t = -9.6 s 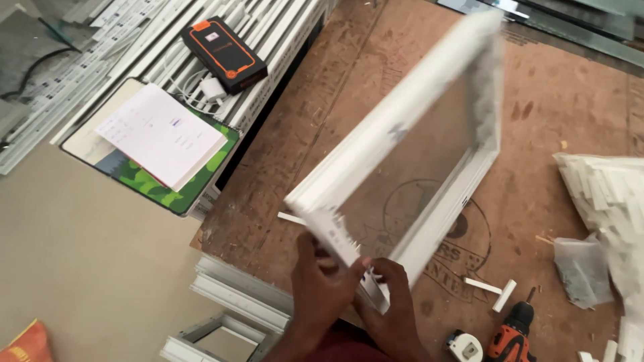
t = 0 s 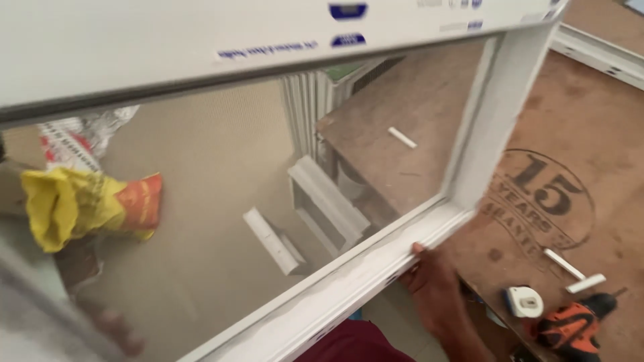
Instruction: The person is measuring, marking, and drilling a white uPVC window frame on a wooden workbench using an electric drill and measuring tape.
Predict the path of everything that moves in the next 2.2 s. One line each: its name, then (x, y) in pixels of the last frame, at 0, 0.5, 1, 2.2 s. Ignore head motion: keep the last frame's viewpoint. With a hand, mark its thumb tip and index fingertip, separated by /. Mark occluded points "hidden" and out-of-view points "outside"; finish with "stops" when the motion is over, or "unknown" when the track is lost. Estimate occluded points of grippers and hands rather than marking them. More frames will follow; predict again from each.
large white uPVC window frame with mesh: (272, 181) (472, 130) (584, 101) outside
right hand: (420, 246)/(413, 247) outside outside outside

